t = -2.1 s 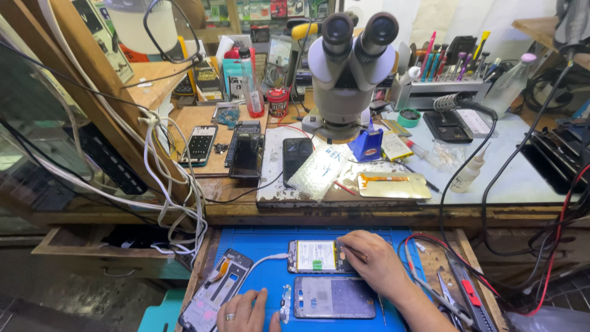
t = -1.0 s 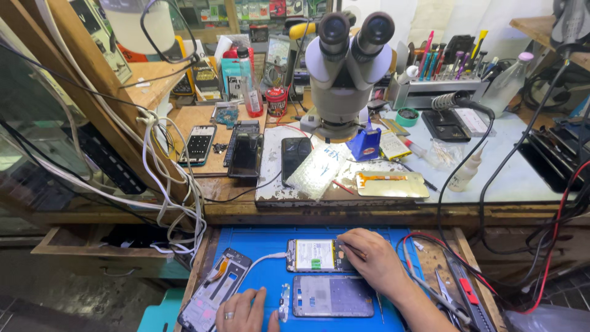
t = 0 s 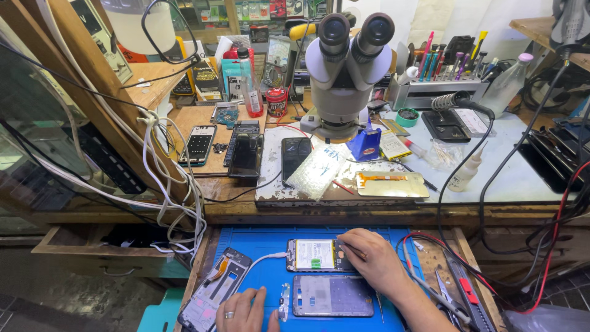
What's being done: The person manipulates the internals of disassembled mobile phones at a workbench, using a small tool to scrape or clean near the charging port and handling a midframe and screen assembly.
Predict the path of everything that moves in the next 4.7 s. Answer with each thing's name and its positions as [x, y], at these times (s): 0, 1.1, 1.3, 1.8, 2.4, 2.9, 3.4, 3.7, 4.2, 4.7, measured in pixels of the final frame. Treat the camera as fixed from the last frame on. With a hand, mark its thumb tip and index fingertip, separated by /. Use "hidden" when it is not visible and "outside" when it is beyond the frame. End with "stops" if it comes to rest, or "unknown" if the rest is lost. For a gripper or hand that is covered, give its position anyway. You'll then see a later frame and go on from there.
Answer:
small thin metal scraping tool: [355, 249] [353, 252] [353, 253] [353, 253] [355, 255] [348, 254] [359, 306] [386, 302] stops
left hand: [271, 314]/[262, 290] [276, 316]/[263, 292] [277, 314]/[264, 290] [277, 315]/[264, 290] [276, 319]/[264, 294] [282, 317]/[268, 292] [303, 331]/[298, 299] [316, 327]/[309, 294] stops
right hand: [345, 250]/[341, 239] [345, 252]/[341, 242] [344, 253]/[341, 244] [345, 253]/[341, 243] [347, 257]/[343, 246] [343, 259]/[339, 252] [361, 322]/[352, 297] [380, 302]/[377, 289] [380, 299]/[380, 289] [382, 298]/[381, 288]

